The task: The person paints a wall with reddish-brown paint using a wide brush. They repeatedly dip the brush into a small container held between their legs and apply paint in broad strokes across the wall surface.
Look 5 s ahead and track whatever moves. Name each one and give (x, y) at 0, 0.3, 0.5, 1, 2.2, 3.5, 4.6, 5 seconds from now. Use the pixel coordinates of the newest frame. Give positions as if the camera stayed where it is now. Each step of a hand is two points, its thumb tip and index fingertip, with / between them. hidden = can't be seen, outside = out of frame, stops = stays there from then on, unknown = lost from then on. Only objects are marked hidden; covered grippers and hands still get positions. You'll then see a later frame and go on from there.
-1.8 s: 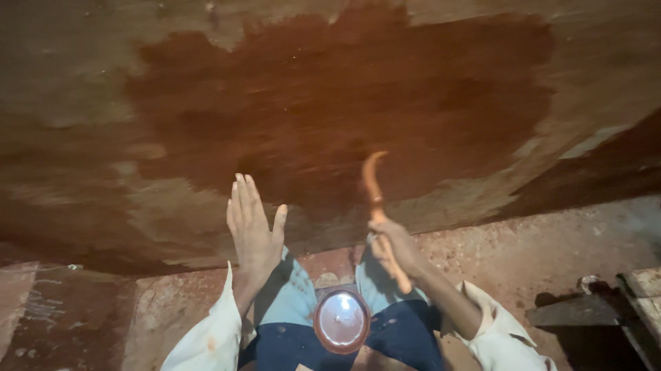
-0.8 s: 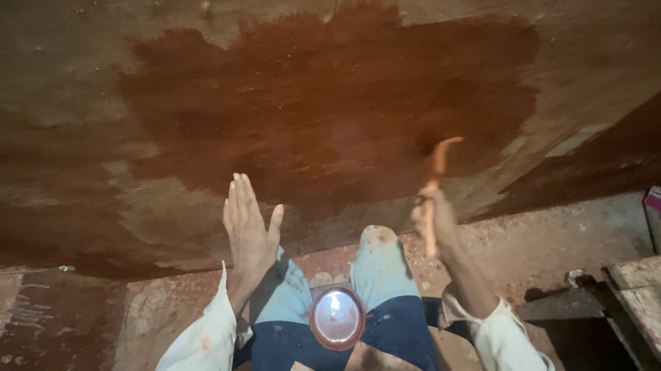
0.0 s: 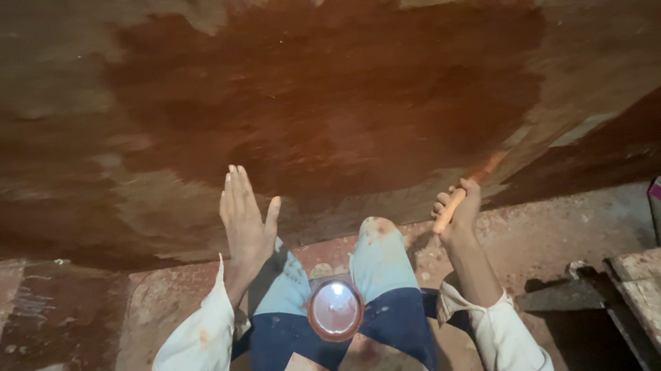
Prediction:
wide paintbrush with orange handle: (479, 175) (392, 187) (356, 199) (518, 169) (536, 162) (470, 190) (521, 167) (484, 174)
right hand: (464, 179)/(454, 189) (389, 204)/(386, 214) (367, 220)/(365, 225) (500, 166)/(494, 176) (511, 186)/(524, 183) (472, 199)/(480, 203) (512, 188)/(508, 190) (466, 177)/(461, 184)

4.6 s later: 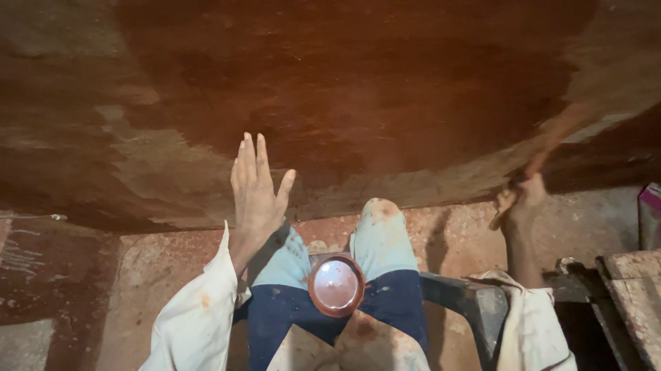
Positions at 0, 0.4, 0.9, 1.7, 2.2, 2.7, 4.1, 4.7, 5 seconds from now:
wide paintbrush with orange handle: (538, 161) (502, 164) (375, 178) (375, 177) (476, 154) (384, 169) (475, 155) (417, 161) (485, 169)
right hand: (526, 181)/(522, 183) (482, 166)/(476, 173) (378, 191)/(375, 202) (391, 204)/(378, 194) (460, 168)/(451, 165) (390, 197)/(372, 195) (457, 165)/(446, 165) (417, 181)/(402, 182) (470, 169)/(460, 171)

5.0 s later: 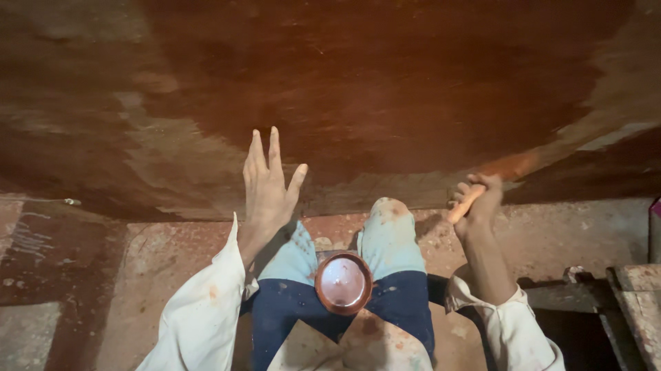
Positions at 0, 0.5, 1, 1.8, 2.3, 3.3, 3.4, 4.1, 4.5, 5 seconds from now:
wide paintbrush with orange handle: (496, 175) (386, 177) (464, 173) (452, 178) (361, 199) (342, 191) (338, 189) (255, 130) (250, 141) (218, 168)
left hand: (304, 168)/(272, 128) (302, 167)/(269, 128) (303, 168)/(271, 128) (304, 169)/(273, 129) (304, 171)/(273, 131) (344, 214)/(341, 232) (349, 206)/(345, 228) (248, 143)/(285, 156) (240, 150)/(268, 167) (208, 169)/(233, 183)
right hand: (480, 174)/(469, 176) (387, 200)/(379, 202) (449, 178)/(443, 181) (445, 181)/(436, 186) (370, 218)/(365, 218) (341, 235)/(347, 206) (337, 240)/(344, 203) (391, 191)/(395, 173) (392, 187)/(390, 178) (391, 190)/(389, 182)

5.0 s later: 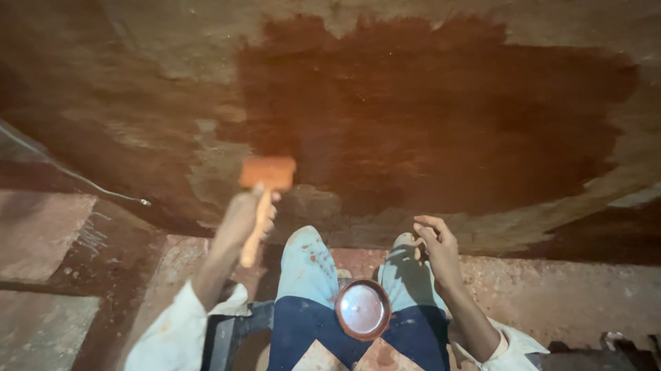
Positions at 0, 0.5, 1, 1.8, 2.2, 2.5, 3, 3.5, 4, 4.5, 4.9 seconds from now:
wide paintbrush with orange handle: (265, 185) (242, 135) (259, 207) (247, 204) (213, 159) (214, 152) (243, 197) (259, 165) (276, 187) (316, 163) (327, 217)
left hand: (257, 186)/(275, 200) (228, 149)/(255, 166) (255, 207)/(268, 223) (240, 208)/(252, 224) (201, 165)/(225, 179) (204, 168)/(221, 184) (236, 199)/(251, 214) (252, 180)/(268, 194) (267, 189)/(285, 204) (309, 178)/(322, 191) (323, 215)/(332, 232)
right hand: (418, 227)/(416, 220) (427, 224)/(416, 222) (425, 225)/(412, 223) (421, 227)/(408, 227) (418, 228)/(405, 228) stops

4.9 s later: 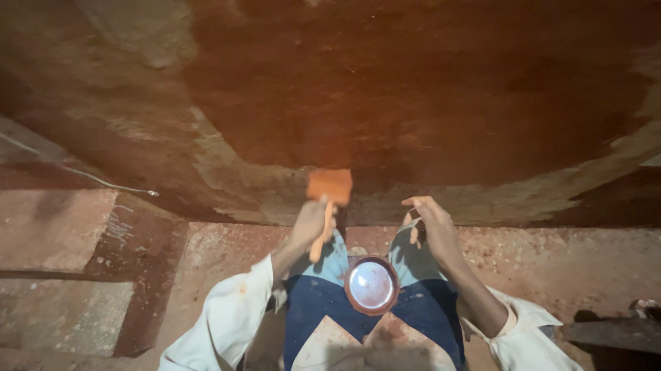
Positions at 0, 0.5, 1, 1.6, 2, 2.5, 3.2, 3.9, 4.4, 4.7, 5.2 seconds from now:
wide paintbrush with orange handle: (329, 198) (350, 112) (350, 201) (458, 194) (388, 190) (519, 177) (483, 165) (397, 184) (494, 177) (377, 193) (503, 183)
left hand: (325, 196)/(336, 212) (336, 132)/(354, 152) (346, 206)/(352, 217) (390, 218)/(390, 189) (324, 161)/(300, 128) (324, 164)/(298, 130) (326, 167)/(299, 132) (334, 174)/(311, 136) stops
right hand: (419, 203)/(405, 205) (427, 201)/(411, 203) (417, 209)/(407, 215) (436, 198)/(427, 206) (381, 209)/(379, 218) (500, 177)/(486, 183) (469, 176)/(456, 183) (397, 198)/(386, 205) (481, 181)/(463, 185) (382, 204)/(373, 213) (501, 179)/(479, 184)

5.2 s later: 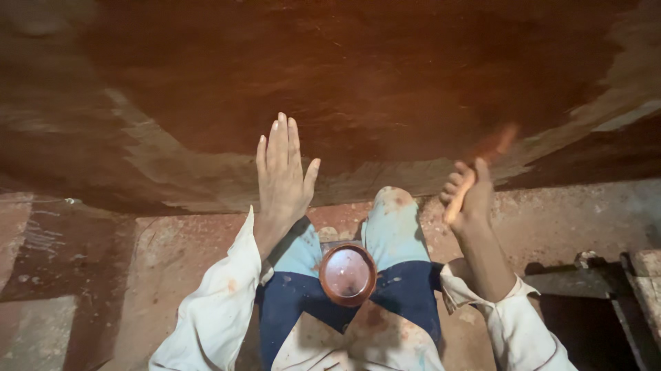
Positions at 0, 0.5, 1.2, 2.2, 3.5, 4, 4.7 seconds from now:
wide paintbrush with orange handle: (483, 160) (418, 156) (423, 158) (399, 227) (342, 276) (347, 266) (356, 263)
left hand: (317, 161)/(290, 121) (315, 160)/(285, 119) (313, 156)/(283, 116) (307, 149)/(278, 112) (306, 143)/(276, 107) stops
right hand: (481, 156)/(460, 163) (417, 169)/(398, 180) (423, 170)/(405, 181) (424, 256)/(419, 229) (371, 302)/(355, 277) (384, 240)/(374, 247) (411, 244)/(389, 245)

